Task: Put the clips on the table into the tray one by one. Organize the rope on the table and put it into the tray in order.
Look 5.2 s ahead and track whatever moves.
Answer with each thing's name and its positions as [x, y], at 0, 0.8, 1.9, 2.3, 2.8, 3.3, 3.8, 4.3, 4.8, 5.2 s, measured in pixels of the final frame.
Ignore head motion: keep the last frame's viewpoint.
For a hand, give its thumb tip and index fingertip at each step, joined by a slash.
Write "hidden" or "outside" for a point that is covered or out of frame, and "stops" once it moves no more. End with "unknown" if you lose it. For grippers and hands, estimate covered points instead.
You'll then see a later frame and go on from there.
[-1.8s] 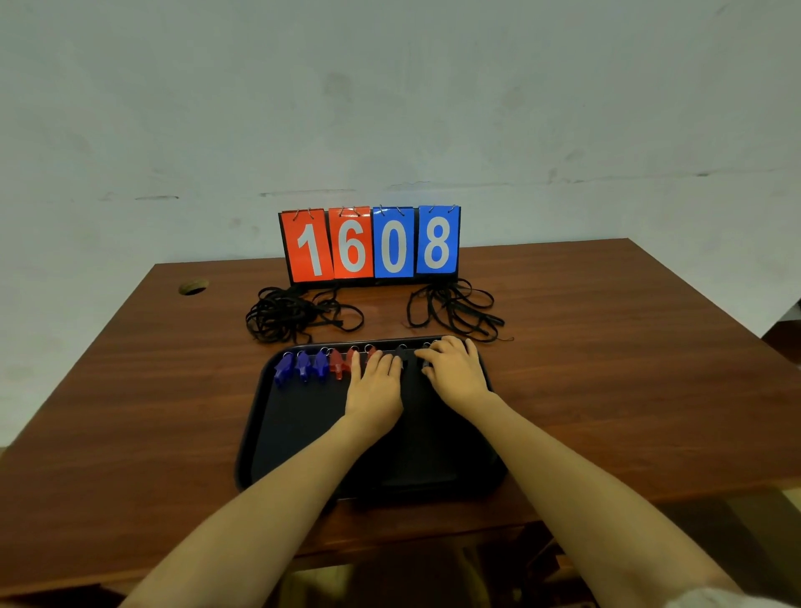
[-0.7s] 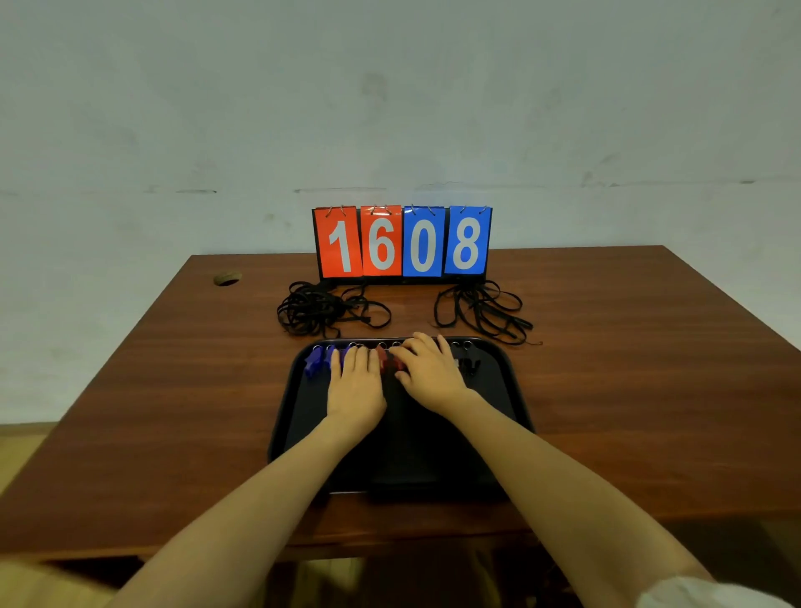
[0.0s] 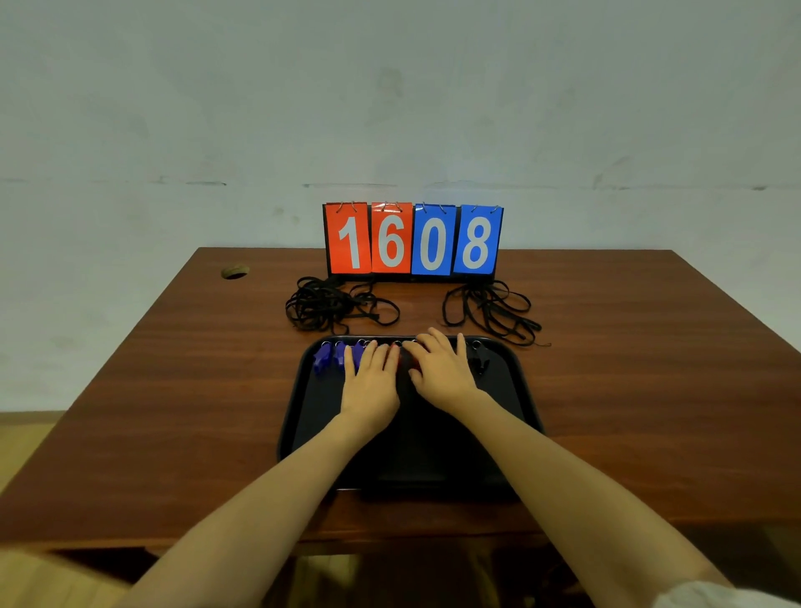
black lanyard rope: hidden hidden hidden hidden hidden hidden hidden [483, 295] [518, 238] [521, 84]
left hand: [390, 375]/[391, 337] [374, 372]/[385, 340] [375, 373]/[382, 338] [371, 375]/[380, 334] [352, 377]/[359, 340] [348, 375]/[361, 338] [448, 329]/[451, 312] [435, 320]/[449, 306] [494, 198]/[492, 214] [418, 152]/[432, 149]
right hand: [414, 364]/[405, 338] [402, 363]/[395, 345] [402, 366]/[396, 346] [403, 364]/[395, 342] [378, 362]/[373, 341] [377, 364]/[377, 340] [496, 312]/[488, 303] [489, 297]/[483, 290] [514, 168]/[505, 172] [676, 10]/[654, 18]

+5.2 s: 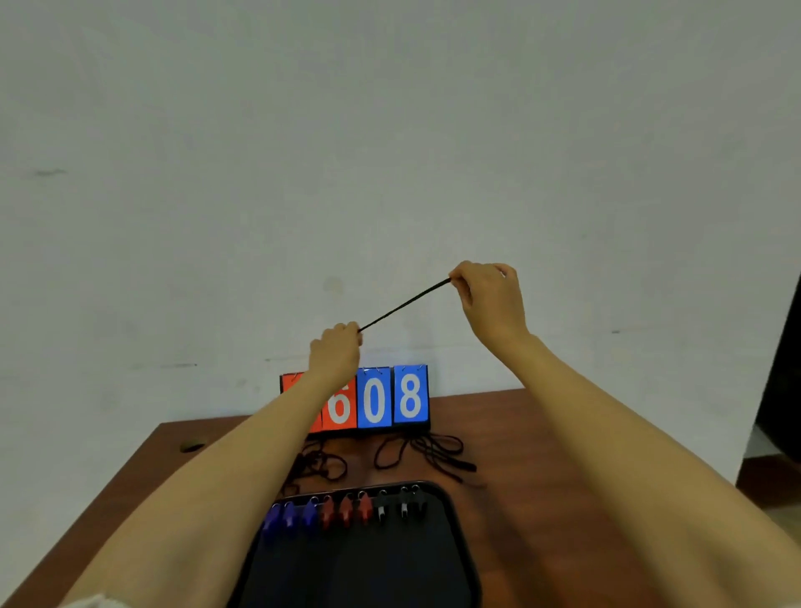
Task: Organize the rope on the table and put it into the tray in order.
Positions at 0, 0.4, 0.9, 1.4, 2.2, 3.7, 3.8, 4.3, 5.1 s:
black lanyard rope: [388, 313] [383, 372] [350, 515] [349, 587] [351, 594] [360, 599] stops
black lanyard rope: [438, 450] [438, 450] [438, 450] [438, 450] [438, 450] [438, 450] [438, 450] [435, 448] [414, 398]
left hand: [342, 344]/[353, 340] [317, 386]/[318, 394] [276, 530]/[282, 537] [243, 599]/[242, 604] [248, 600]/[252, 592] [358, 582]/[368, 556] [379, 559]/[391, 536] [441, 464]/[448, 467] [395, 407]/[391, 417]
right hand: [460, 276]/[455, 277] [481, 355]/[469, 352] [472, 490]/[472, 495] [463, 564]/[470, 567] [471, 567]/[471, 578] [439, 557]/[432, 544] [444, 527]/[440, 517] [462, 469]/[465, 463] [477, 368]/[476, 373]

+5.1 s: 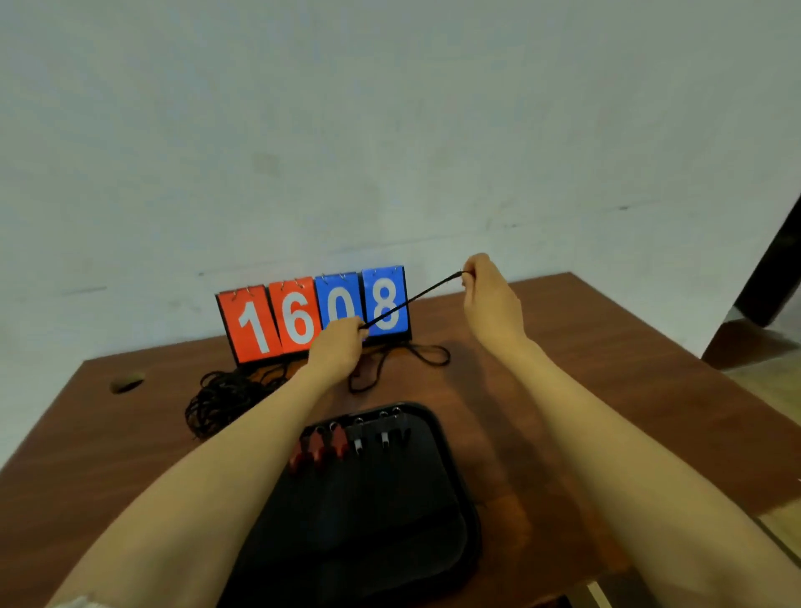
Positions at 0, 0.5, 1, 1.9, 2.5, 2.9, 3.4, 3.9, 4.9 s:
black lanyard rope: [388, 313] [337, 271] [301, 425] [328, 547] stops
black lanyard rope: [398, 355] [398, 355] [398, 355] [398, 355] [398, 355] [398, 355] [398, 355] [398, 355] [379, 374]
left hand: [364, 327]/[361, 340] [256, 292]/[257, 293] [202, 461]/[176, 512] [186, 573]/[193, 572] [215, 590]/[218, 556] [188, 600]/[211, 566] [287, 582]/[286, 529] [339, 461]/[338, 435] [338, 388]/[344, 377]
right hand: [471, 272]/[468, 279] [484, 231]/[479, 238] [466, 358]/[464, 358] [471, 492]/[468, 505] [448, 508]/[432, 484] [460, 514]/[447, 505] [416, 534]/[401, 504] [399, 428]/[393, 409] [414, 364]/[407, 358]

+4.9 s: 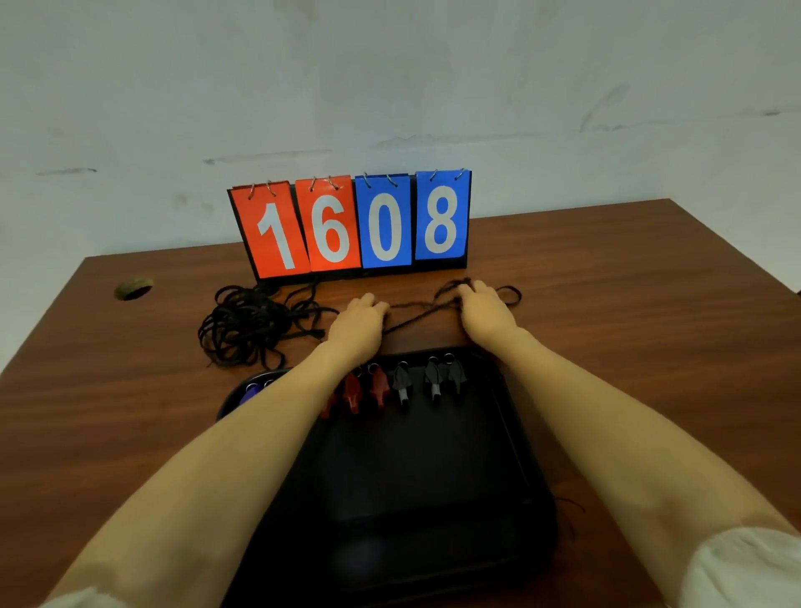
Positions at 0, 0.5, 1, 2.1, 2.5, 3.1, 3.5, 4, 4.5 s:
black lanyard rope: [425, 307] [448, 241] [369, 131] [370, 401] [326, 233] [350, 353] [363, 464] [374, 510] [368, 508]
left hand: [376, 320]/[384, 307] [368, 280]/[380, 271] [317, 119]/[355, 156] [355, 250]/[326, 153] [328, 194]/[373, 284] [201, 400]/[226, 418] [202, 496]/[214, 507] [201, 518]/[205, 514] [199, 528]/[214, 513]
right hand: [471, 300]/[460, 291] [533, 221]/[520, 223] outside/[375, 22] [426, 54]/[366, 60] [569, 126]/[516, 66] [599, 295]/[585, 309] [574, 438]/[567, 453] [560, 483]/[555, 503] [549, 480]/[541, 476]

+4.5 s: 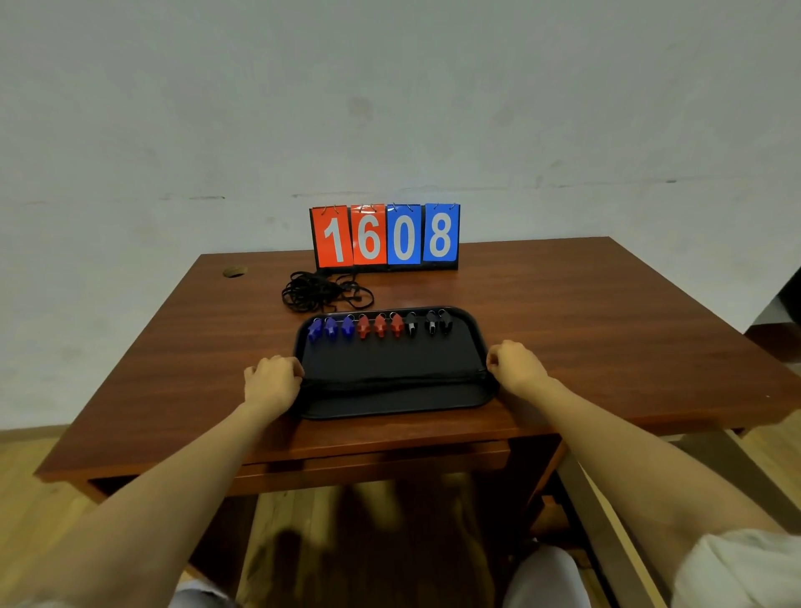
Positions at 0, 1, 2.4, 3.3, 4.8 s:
black lanyard rope: hidden hidden [326, 233] [358, 163] [354, 201]
left hand: [294, 371]/[300, 370] [341, 378]/[342, 353] [300, 271]/[302, 256] [301, 186]/[302, 188] [341, 162]/[343, 174]
right hand: [495, 361]/[492, 365] [436, 367]/[428, 345] [349, 209]/[346, 215] [407, 138]/[400, 145] [363, 158]/[367, 161]

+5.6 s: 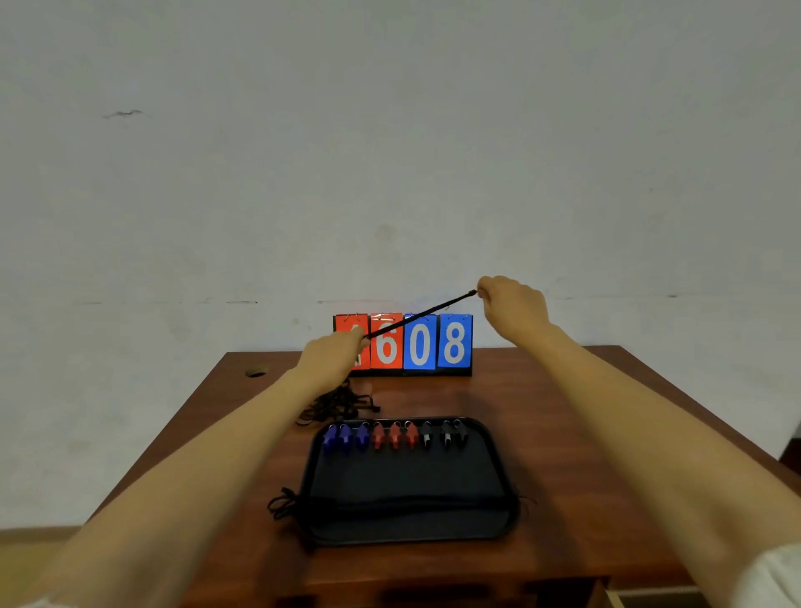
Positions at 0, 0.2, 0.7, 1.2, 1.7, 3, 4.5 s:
black lanyard rope: [398, 323] [391, 354] [402, 441] [403, 473] [405, 488] [407, 491] [392, 494]
left hand: [364, 339]/[353, 348] [339, 364]/[334, 367] [330, 453]/[321, 456] [312, 472]/[316, 457] [317, 471]/[324, 465] [348, 503]/[343, 479] [313, 409]/[324, 401]
right hand: [496, 291]/[487, 295] [506, 326]/[502, 330] [519, 434]/[512, 432] [524, 467]/[519, 471] [527, 473]/[519, 478] [488, 498]/[483, 482] [374, 379]/[375, 381]

